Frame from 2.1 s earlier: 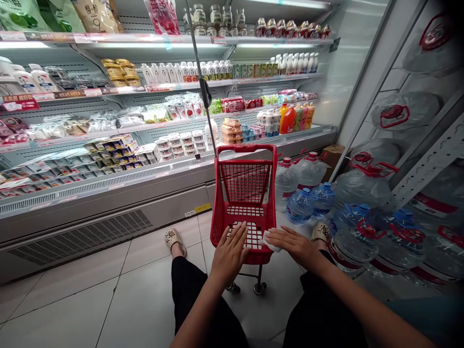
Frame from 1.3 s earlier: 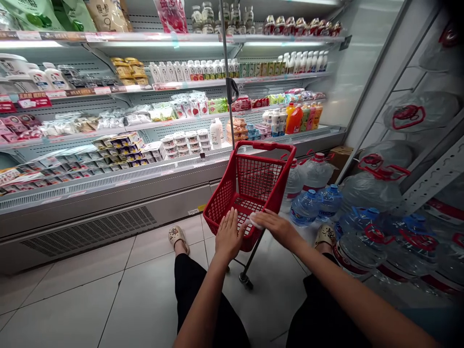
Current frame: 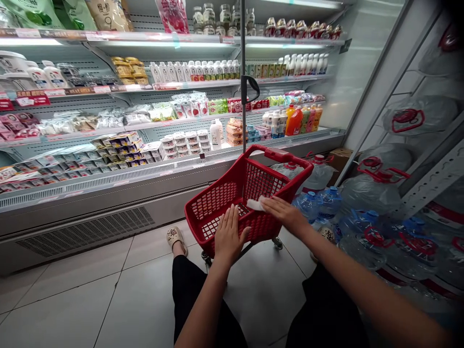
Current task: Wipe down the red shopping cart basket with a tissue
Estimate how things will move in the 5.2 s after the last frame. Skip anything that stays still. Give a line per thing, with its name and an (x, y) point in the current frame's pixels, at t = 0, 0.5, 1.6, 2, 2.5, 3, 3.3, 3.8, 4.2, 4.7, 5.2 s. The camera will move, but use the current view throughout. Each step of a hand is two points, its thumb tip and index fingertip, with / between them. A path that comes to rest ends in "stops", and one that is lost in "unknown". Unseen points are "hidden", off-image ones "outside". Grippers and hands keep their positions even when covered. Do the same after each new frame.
white tissue: (255, 204) (276, 186) (271, 192) (277, 188) (267, 198) (243, 213) (252, 201) (241, 227) (258, 212) (263, 230) (249, 234)
left hand: (249, 226)/(239, 206) (249, 228)/(241, 207) (256, 231)/(246, 209) (257, 230)/(246, 208) (248, 235)/(242, 213) (246, 236)/(237, 213) (245, 245)/(237, 218) (243, 237)/(237, 217) (237, 233)/(233, 211) (250, 234)/(240, 212) (249, 242)/(244, 215)
right hand: (277, 210)/(260, 203) (284, 196)/(276, 183) (287, 200)/(273, 192) (292, 196)/(278, 188) (286, 205)/(270, 198) (259, 221)/(245, 213) (266, 208)/(252, 202) (254, 236)/(239, 228) (278, 218)/(262, 208) (284, 246)/(268, 232) (268, 246)/(253, 234)

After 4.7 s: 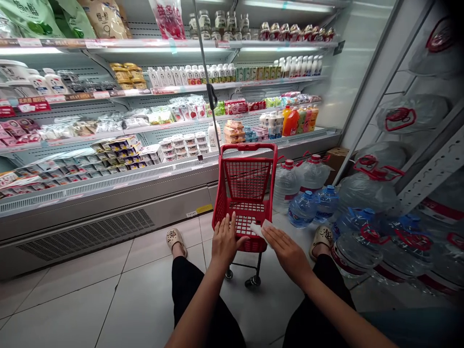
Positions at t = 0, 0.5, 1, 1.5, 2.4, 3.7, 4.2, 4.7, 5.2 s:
red shopping cart: (245, 201) (243, 198) (244, 197) (243, 199) (240, 201) (240, 202) (236, 206) (239, 203) (243, 202)
white tissue: (258, 229) (244, 234) (253, 232) (297, 204) (284, 221) (277, 225) (288, 226) (245, 218) (244, 209)
left hand: (246, 234)/(236, 212) (245, 242)/(240, 214) (255, 237)/(248, 215) (258, 243)/(254, 218) (266, 245)/(264, 221) (270, 231)/(270, 208) (231, 216)/(227, 202) (231, 222)/(233, 201) (235, 215)/(233, 197)
right hand: (278, 244)/(262, 231) (264, 245)/(248, 233) (271, 243)/(258, 228) (314, 214)/(304, 200) (299, 234)/(284, 219) (286, 237)/(277, 217) (293, 235)/(286, 215) (255, 227)/(243, 210) (248, 220)/(240, 203)

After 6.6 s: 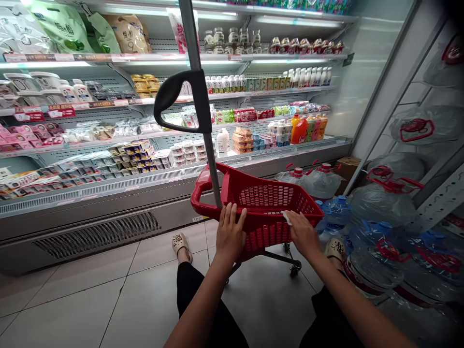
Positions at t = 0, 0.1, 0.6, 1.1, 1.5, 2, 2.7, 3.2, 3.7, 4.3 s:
red shopping cart: (256, 211) (257, 209) (259, 208) (256, 207) (259, 208) (260, 203) (257, 201) (258, 200) (253, 203) (252, 213)
white tissue: (286, 217) (266, 218) (287, 218) (286, 219) (267, 221) (297, 229) (283, 237) (294, 228) (285, 236) (262, 240)
left hand: (239, 230)/(246, 209) (241, 230)/(248, 209) (248, 229)/(253, 207) (247, 228)/(255, 207) (260, 234)/(266, 211) (263, 233)/(264, 209) (272, 232)/(268, 217) (275, 234)/(262, 218) (268, 247)/(261, 223) (251, 243)/(245, 221)
right hand: (291, 226)/(280, 211) (276, 227)/(264, 210) (291, 226)/(280, 210) (294, 228)/(283, 213) (276, 229)/(267, 212) (304, 238)/(293, 219) (299, 264)/(280, 244) (303, 249)/(286, 231) (302, 250)/(283, 236) (277, 247)/(260, 240)

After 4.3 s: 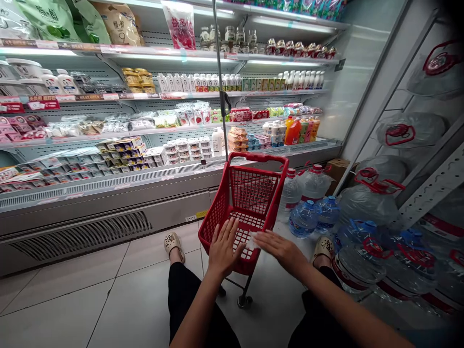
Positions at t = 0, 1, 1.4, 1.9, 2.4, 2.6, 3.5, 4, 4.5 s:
red shopping cart: (245, 213) (256, 207) (260, 208) (263, 209) (266, 212) (266, 212) (260, 214) (255, 214) (253, 217)
white tissue: (254, 240) (254, 223) (274, 209) (252, 226) (265, 219) (274, 215) (342, 189) (313, 199) (308, 203)
left hand: (244, 243)/(239, 221) (247, 242)/(243, 221) (245, 239)/(241, 221) (256, 243)/(246, 218) (258, 241)/(249, 218) (256, 242)/(250, 219) (273, 237)/(270, 216) (290, 235)/(287, 212) (292, 240)/(289, 215)
right hand: (269, 246)/(253, 240) (278, 228)/(262, 214) (289, 224)/(276, 208) (261, 236)/(247, 227) (267, 235)/(253, 224) (273, 234)/(258, 224) (344, 208)/(321, 193) (316, 214)/(296, 205) (315, 218)/(295, 208)

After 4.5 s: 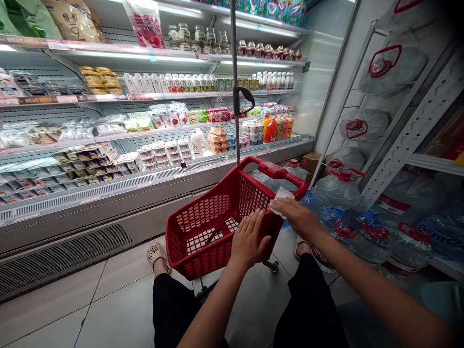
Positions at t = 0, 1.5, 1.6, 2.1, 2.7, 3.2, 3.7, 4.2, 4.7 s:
red shopping cart: (232, 218) (246, 207) (249, 209) (248, 208) (239, 213) (236, 212) (238, 211) (230, 211) (222, 216)
white tissue: (281, 199) (252, 219) (269, 206) (252, 225) (261, 208) (256, 241) (276, 241) (279, 242) (275, 236)
left hand: (269, 237)/(265, 213) (228, 248)/(221, 224) (225, 252)/(217, 227) (230, 258)/(225, 234) (232, 263)/(232, 240) (232, 251)/(227, 237) (248, 261)/(247, 234) (258, 259)/(254, 231) (238, 237)/(238, 219)
right hand: (289, 212)/(270, 205) (257, 231)/(240, 222) (274, 218)/(256, 209) (259, 242)/(239, 229) (267, 219)/(253, 212) (267, 260)/(245, 243) (279, 262)/(266, 239) (275, 258)/(264, 237) (265, 248)/(259, 229)

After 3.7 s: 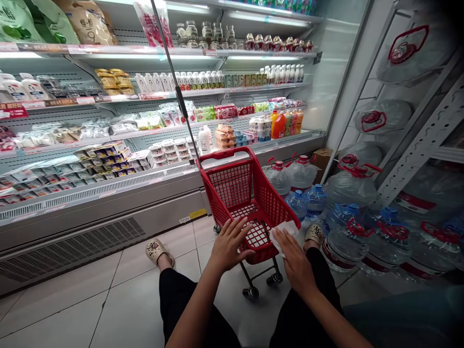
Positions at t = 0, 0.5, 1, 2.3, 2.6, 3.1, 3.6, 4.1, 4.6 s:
red shopping cart: (246, 204) (238, 204) (229, 209) (227, 212) stops
white tissue: (284, 234) (287, 235) (283, 229) (264, 211) (255, 212) (219, 221) (245, 218) (268, 215) (245, 220)
left hand: (255, 253)/(255, 226) (266, 251)/(262, 223) (246, 230)/(246, 211) (226, 229)/(228, 210) (229, 231)/(229, 217) (219, 223)/(216, 204) (225, 226)/(221, 203) (228, 234)/(231, 219) (227, 225)/(227, 205)
right hand: (287, 254)/(274, 232) (283, 251)/(272, 229) (273, 241)/(267, 222) (265, 224)/(259, 209) (255, 222)/(249, 210) (215, 237)/(207, 221) (213, 238)/(206, 221) (269, 227)/(263, 211) (250, 229)/(241, 216)

